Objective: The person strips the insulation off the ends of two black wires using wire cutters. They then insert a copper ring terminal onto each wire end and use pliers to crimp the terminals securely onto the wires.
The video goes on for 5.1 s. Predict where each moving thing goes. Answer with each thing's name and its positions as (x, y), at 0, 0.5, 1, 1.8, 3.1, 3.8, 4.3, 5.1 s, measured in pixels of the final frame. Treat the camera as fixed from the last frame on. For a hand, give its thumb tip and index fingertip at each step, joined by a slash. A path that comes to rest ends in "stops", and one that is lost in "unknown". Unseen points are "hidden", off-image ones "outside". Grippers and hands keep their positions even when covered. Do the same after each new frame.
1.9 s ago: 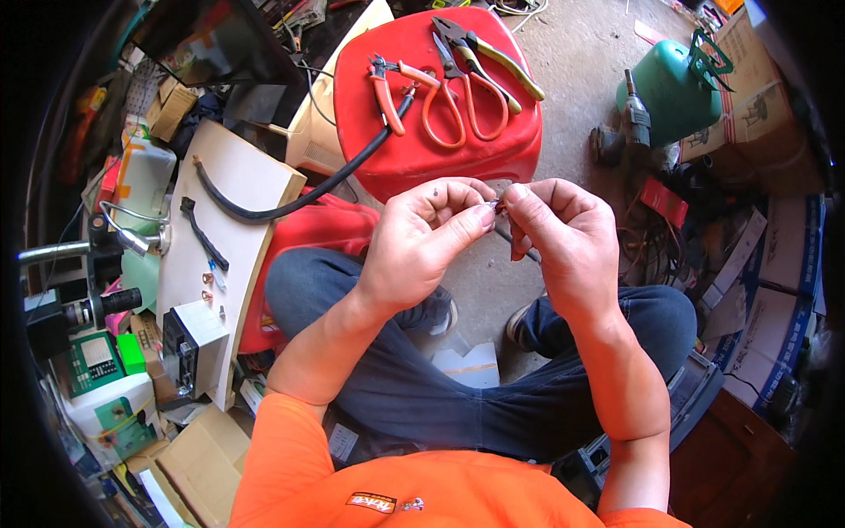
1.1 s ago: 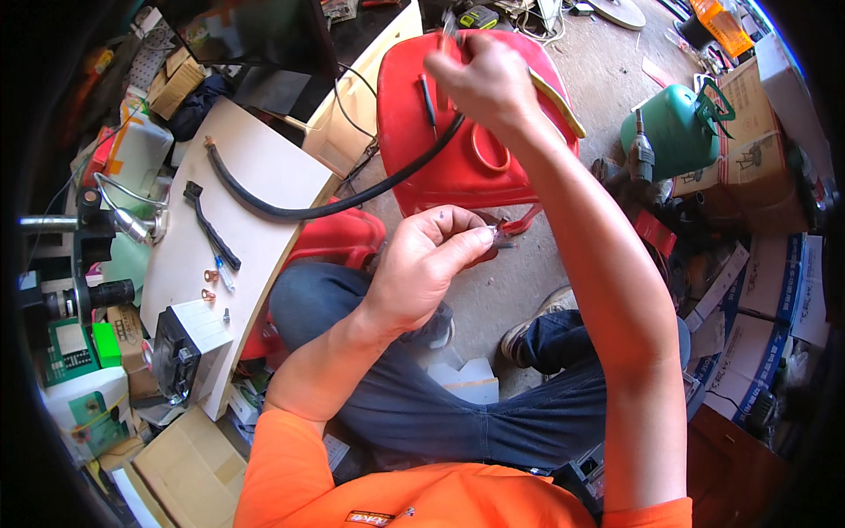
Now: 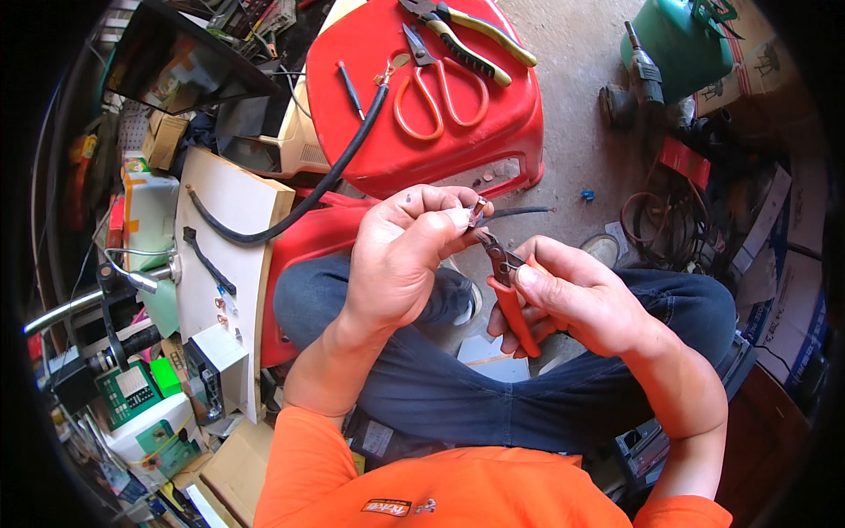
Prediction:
orange-handled wire cutters: (508, 281) (511, 280) (512, 275) (509, 275) (597, 208) (650, 173) (634, 217) (597, 243)
thick black cable: (508, 213) (514, 207) (514, 204) (521, 194) (505, 212) (560, 232) (497, 205) (488, 282)
left hand: (454, 212)/(464, 211) (458, 217)/(467, 215) (461, 221)/(468, 219) (468, 220)/(474, 215) (476, 240)/(479, 242) (480, 262)/(494, 241) (497, 220)/(496, 194) (470, 230)/(476, 199)
right hand: (520, 262)/(505, 289) (526, 252)/(507, 290) (529, 249)/(510, 284) (521, 258)/(503, 278) (549, 245)/(546, 214) (585, 206)/(601, 164) (649, 170)/(601, 166) (566, 289)/(579, 244)

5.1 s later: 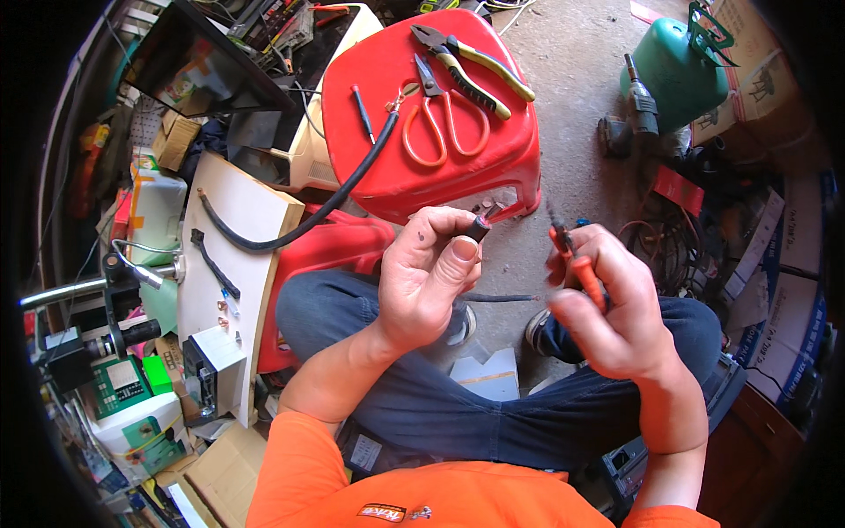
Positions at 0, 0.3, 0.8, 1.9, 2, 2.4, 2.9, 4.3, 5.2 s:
orange-handled wire cutters: (576, 261) (546, 264) (546, 269) (575, 268) (569, 271) (562, 275) (562, 276) (554, 276) (591, 233)
thick black cable: (481, 297) (485, 296) (483, 288) (490, 244) (495, 244) (498, 254) (501, 259) (497, 256) (491, 245)
left hand: (466, 249)/(473, 222) (467, 253)/(474, 228) (479, 254)/(482, 234) (489, 259)/(498, 241) (495, 264)/(497, 245) (504, 275)/(496, 256) (506, 279)/(504, 259) (495, 277)/(496, 260) (498, 263)/(498, 251)
right hand: (551, 305)/(563, 264) (549, 285)/(562, 219) (557, 283)/(559, 224) (580, 282)/(585, 223) (584, 282)/(584, 223) (580, 286)/(569, 219) (581, 292)/(563, 214) (561, 292)/(551, 219) (603, 250)/(604, 215)

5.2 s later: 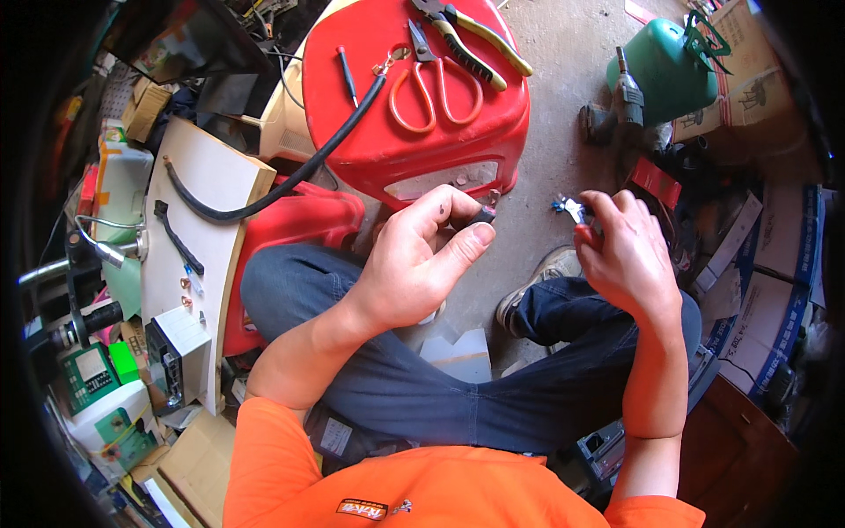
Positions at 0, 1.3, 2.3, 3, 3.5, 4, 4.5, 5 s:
orange-handled wire cutters: (578, 214) (451, 40) stops
thick black cable: (481, 218) (494, 253) (505, 253) (494, 246) (503, 256) (507, 247) (510, 253) (504, 245)
copper ring terminal: (378, 70) (378, 70) (378, 70) (465, 127) (556, 206) (533, 229) (528, 230) (518, 217)
left hand: (489, 237)/(487, 224) (488, 268)/(497, 253) (498, 262)/(510, 260) (509, 260)/(517, 241) (507, 267)/(512, 235) (502, 254)/(508, 220) (506, 261)/(519, 231) (504, 257)/(519, 229)
right hand: (590, 232)/(592, 197) (506, 269)/(486, 223) (538, 222)/(524, 205) (382, 47)/(396, 39) (570, 198)/(553, 181) (545, 224)/(533, 201) (542, 228)/(528, 206) (482, 47)/(479, 14)

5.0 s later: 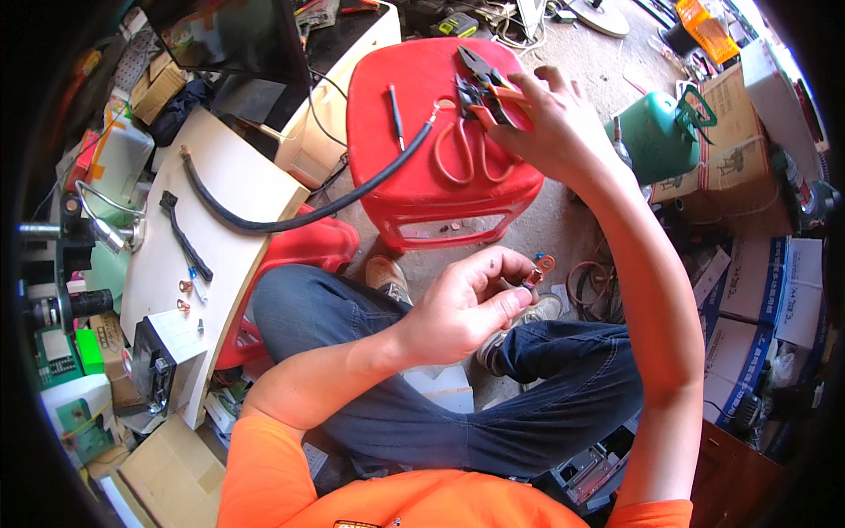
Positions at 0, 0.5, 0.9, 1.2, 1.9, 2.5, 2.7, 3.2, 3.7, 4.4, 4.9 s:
orange-handled wire cutters: (491, 103) (416, 90) (405, 93) stops
yellow-and-black combination pliers: (491, 82) (491, 82) (484, 81) (602, 108) (562, 327) (552, 332) (554, 332) (590, 305) (558, 329) stops
copper ring terminal: (540, 268) (523, 261) (526, 261) (526, 264) (555, 281) (542, 285) (543, 291) (553, 289) (547, 286) (540, 294) (543, 297)
left hand: (525, 299)/(536, 277) (523, 299)/(532, 274) (522, 295)/(530, 271) (515, 298)/(523, 274) (521, 297)/(529, 287) (512, 295)/(532, 279) (512, 298)/(537, 276) (524, 309)/(540, 273) (524, 303)/(540, 268) (522, 310)/(544, 280) (526, 317)/(546, 278)
right hand: (517, 117)/(519, 85) (455, 76)/(471, 74) (504, 108)/(525, 96) (609, 130)/(586, 150) (565, 350)/(559, 328) (552, 348)/(554, 329) (555, 350)/(556, 331) (566, 345)/(559, 331) (560, 352)/(552, 336) (558, 352)/(553, 334) (555, 353)/(546, 335)

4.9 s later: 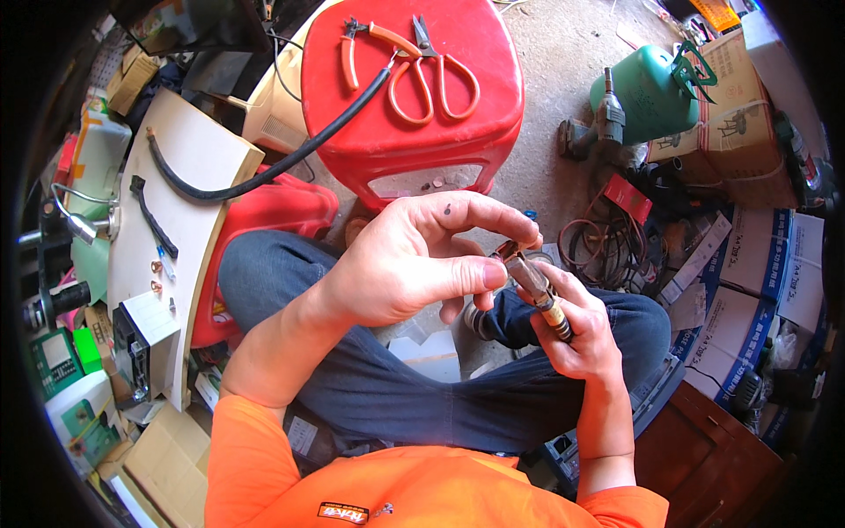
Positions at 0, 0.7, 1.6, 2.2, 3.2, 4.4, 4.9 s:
copper ring terminal: (508, 249) (509, 252) (508, 249) (516, 248) (509, 258) (517, 233) (511, 238)
left hand: (496, 276)/(521, 230) (496, 284)/(519, 233) (495, 279)/(516, 233) (501, 284)/(523, 232) (505, 290)/(524, 250) (491, 265)/(501, 258) (488, 269)/(498, 256)
right hand: (540, 318)/(529, 298) (541, 323)/(527, 301) (538, 327)/(524, 306) (537, 330)/(523, 303) (532, 334)/(529, 289) (556, 320)/(550, 292) (554, 323)/(558, 292)

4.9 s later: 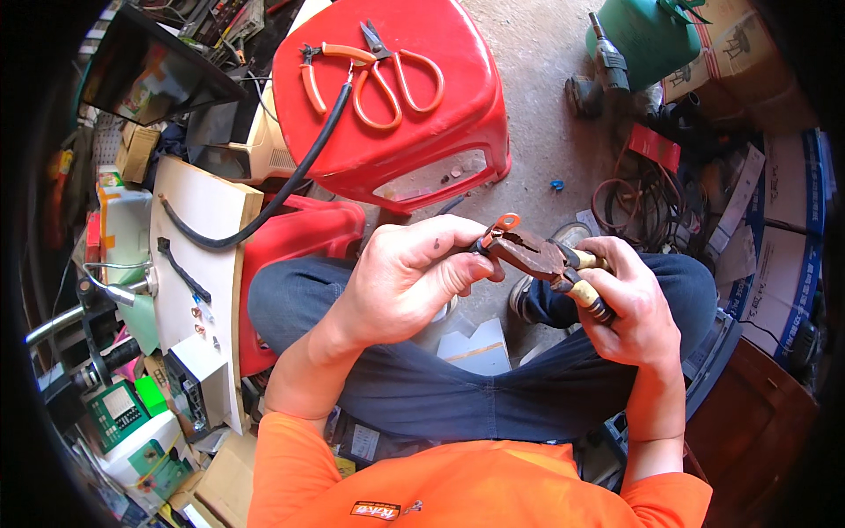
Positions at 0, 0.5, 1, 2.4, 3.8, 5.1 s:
yellow-and-black combination pliers: (561, 271) (571, 293) (576, 273) (572, 283) (571, 262) (650, 293)
thick black cable: (473, 246) (434, 220) (454, 220) (429, 232) (467, 251) (484, 357)
copper ring terminal: (504, 224) (521, 250) (505, 233) (512, 248) (555, 196) hidden
left hand: (483, 264)/(496, 246) (496, 287)/(510, 251) (503, 278)/(515, 241) (504, 280)/(499, 259) (561, 355)/(569, 278) (624, 427)/(606, 408)
right hand: (580, 305)/(577, 271) (592, 321)/(593, 277) (600, 320)/(601, 274) (600, 313)/(617, 261) (580, 341)/(571, 315) (571, 396)/(571, 367)

